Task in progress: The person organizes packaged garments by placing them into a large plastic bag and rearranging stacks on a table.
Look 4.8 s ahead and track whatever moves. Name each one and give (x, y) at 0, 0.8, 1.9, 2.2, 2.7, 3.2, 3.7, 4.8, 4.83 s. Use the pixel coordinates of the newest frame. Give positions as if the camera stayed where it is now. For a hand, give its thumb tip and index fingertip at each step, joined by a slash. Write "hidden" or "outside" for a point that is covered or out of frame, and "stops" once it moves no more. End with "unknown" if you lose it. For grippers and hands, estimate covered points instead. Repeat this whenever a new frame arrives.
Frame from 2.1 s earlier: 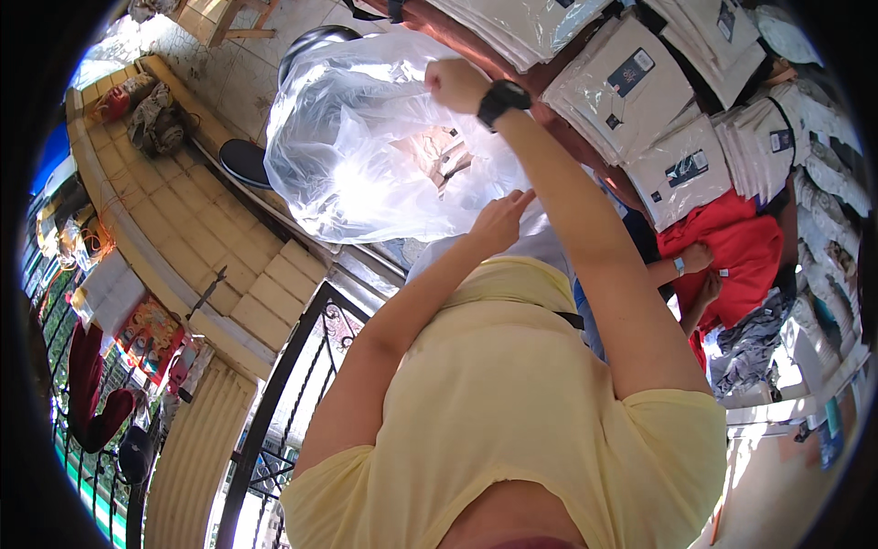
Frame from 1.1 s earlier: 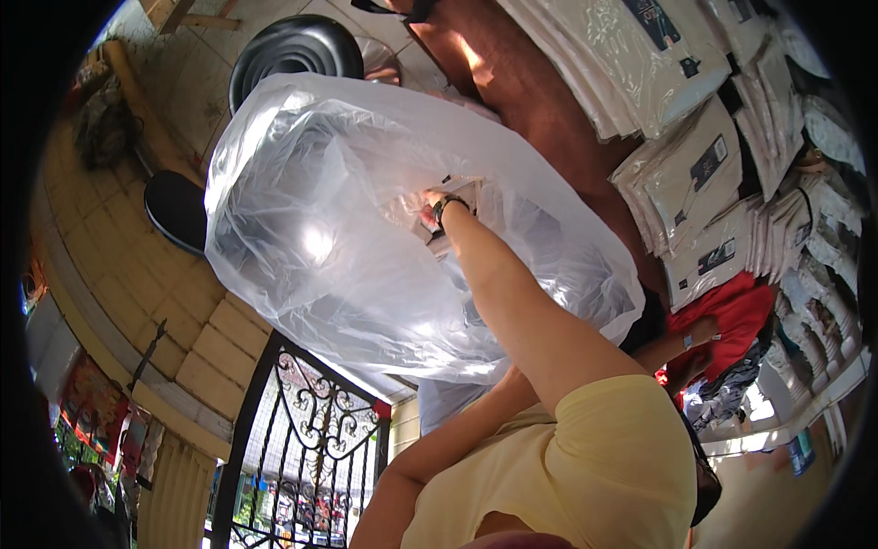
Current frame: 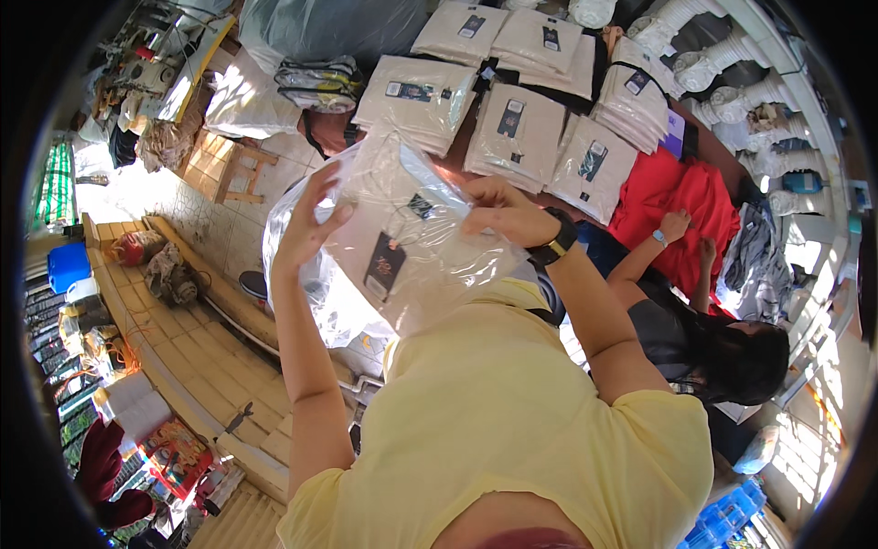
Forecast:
packaged cream garment: (409, 236) (504, 147) (417, 101) (414, 112) (474, 107) (527, 158) (531, 153) (422, 129) (422, 128)
stack of packaged cream garments: (414, 99) (414, 99) (408, 118) (409, 122) (459, 96) (524, 146) (528, 140) (422, 136) (422, 135)
left hand: (354, 210)/(344, 169) (475, 166)/(472, 160) (387, 121)/(394, 126) (384, 129)/(395, 136) (449, 141)/(443, 138) (488, 144)/(484, 129) (490, 134)/(492, 123) (403, 145)/(391, 150) (404, 144)/(392, 149)
right hand: (464, 227)/(449, 221) (541, 183)/(546, 156) (419, 93)/(443, 90) (427, 103)/(438, 113) (505, 123)/(506, 102) (564, 163)/(569, 151) (562, 161)/(564, 152) (448, 93)/(454, 84) (463, 86)/(466, 79)

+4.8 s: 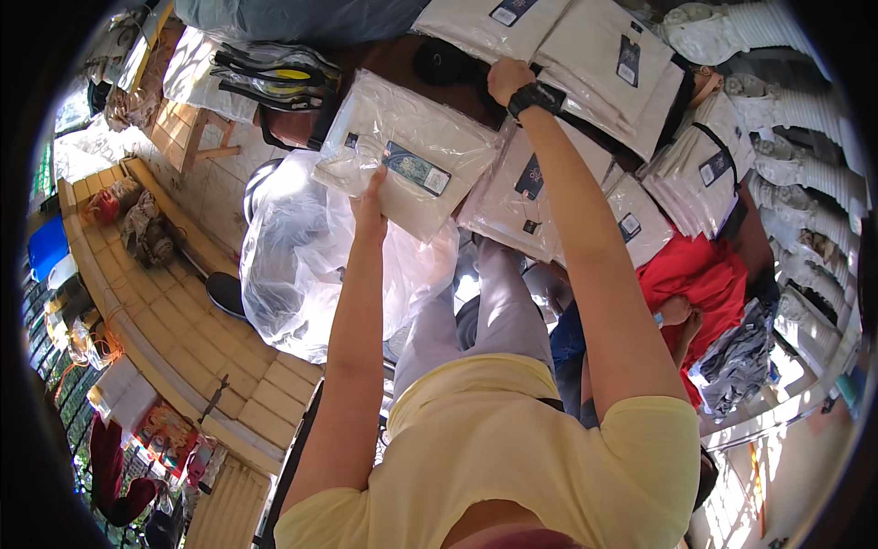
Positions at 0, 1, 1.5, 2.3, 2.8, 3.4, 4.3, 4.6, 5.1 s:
packaged cream garment: (407, 159) (401, 161) (406, 161) (405, 160) (405, 158) (408, 160) (340, 213) (427, 171) (433, 148)
stack of packaged cream garments: (410, 152) (404, 154) (407, 153) (407, 151) (408, 151) (410, 151) (367, 168) (430, 154) (432, 141)
black fabric strip: (464, 69) (493, 56) (483, 52) (484, 15) (548, 40) (437, 76) (437, 76) (416, 136) (390, 234)
left hand: (383, 171)/(370, 164) (378, 174)/(363, 166) (379, 172)/(365, 165) (381, 172)/(367, 166) (382, 170)/(368, 162) (377, 174)/(391, 168) (329, 219)/(346, 187) (393, 179)/(410, 169) (406, 167)/(420, 166)
right hand: (480, 88)/(488, 75) (524, 44)/(522, 32) (424, 70)/(437, 40) outside (542, 17)/(527, 4) (425, 87)/(422, 95) (404, 188)/(412, 173) (396, 214)/(404, 201) (419, 223)/(431, 223)

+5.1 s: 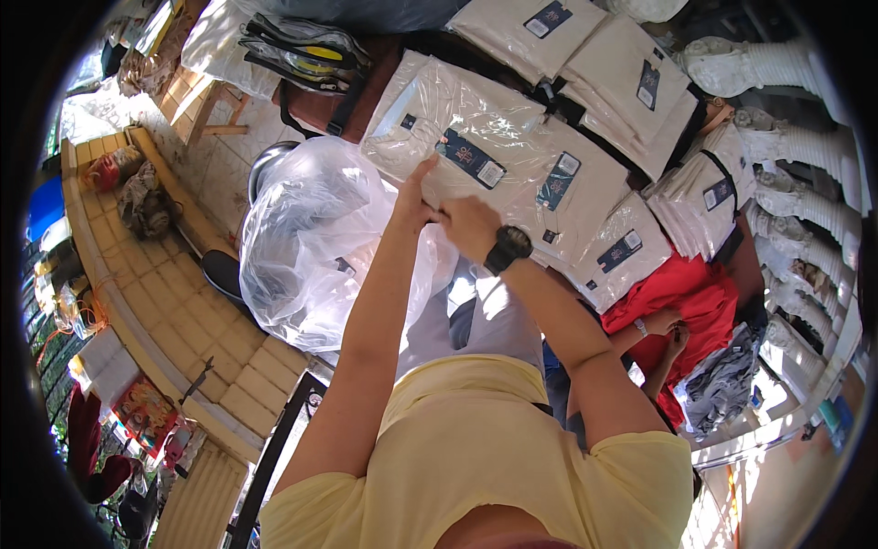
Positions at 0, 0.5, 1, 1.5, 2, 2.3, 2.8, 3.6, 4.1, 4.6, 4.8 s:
black fabric strip: (436, 215) (424, 155) (418, 175) (448, 138) (413, 166) (417, 189) (388, 189) (410, 137) (414, 139) (424, 146) (420, 144)
left hand: (430, 158)/(442, 160) (424, 186)/(421, 188) (425, 168)/(442, 166) (443, 129)/(447, 123) (406, 172)/(376, 166) (387, 186)/(385, 185) (367, 180)/(362, 172) (415, 99)/(404, 106) (415, 100)/(400, 106) (416, 108)/(404, 117) (405, 113)/(395, 124)
right hand: (438, 215)/(448, 217) (448, 131)/(463, 127) (496, 128)/(515, 112) (508, 181)/(554, 177) (502, 160)/(532, 104) (494, 159)/(516, 107) (497, 158)/(518, 107) (510, 199)/(540, 199) (474, 201)/(483, 204) (488, 178)/(515, 178) (490, 166)/(512, 161)

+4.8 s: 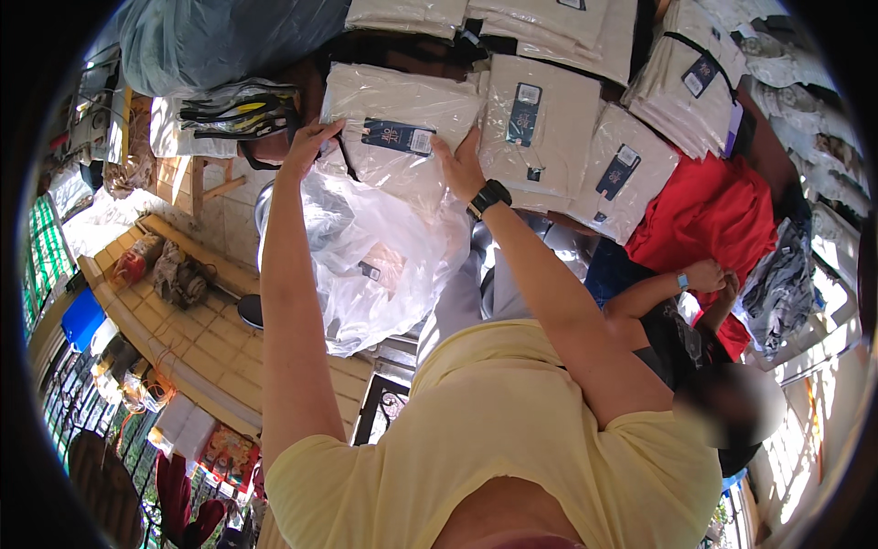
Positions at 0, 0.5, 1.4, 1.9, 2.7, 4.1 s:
black fabric strip: (344, 154) (339, 161) (392, 132) (373, 134) (368, 139) (365, 154)
left hand: (341, 125)/(341, 137) (344, 137)/(330, 143) (385, 131)/(394, 106) (385, 173)/(388, 161) (377, 177)/(379, 169) (381, 185)/(377, 176)
right hand: (433, 138)/(459, 123) (400, 165)/(371, 132) (392, 140)/(406, 115) (399, 129)/(406, 117) (388, 177)/(386, 169) (384, 187)/(391, 169)

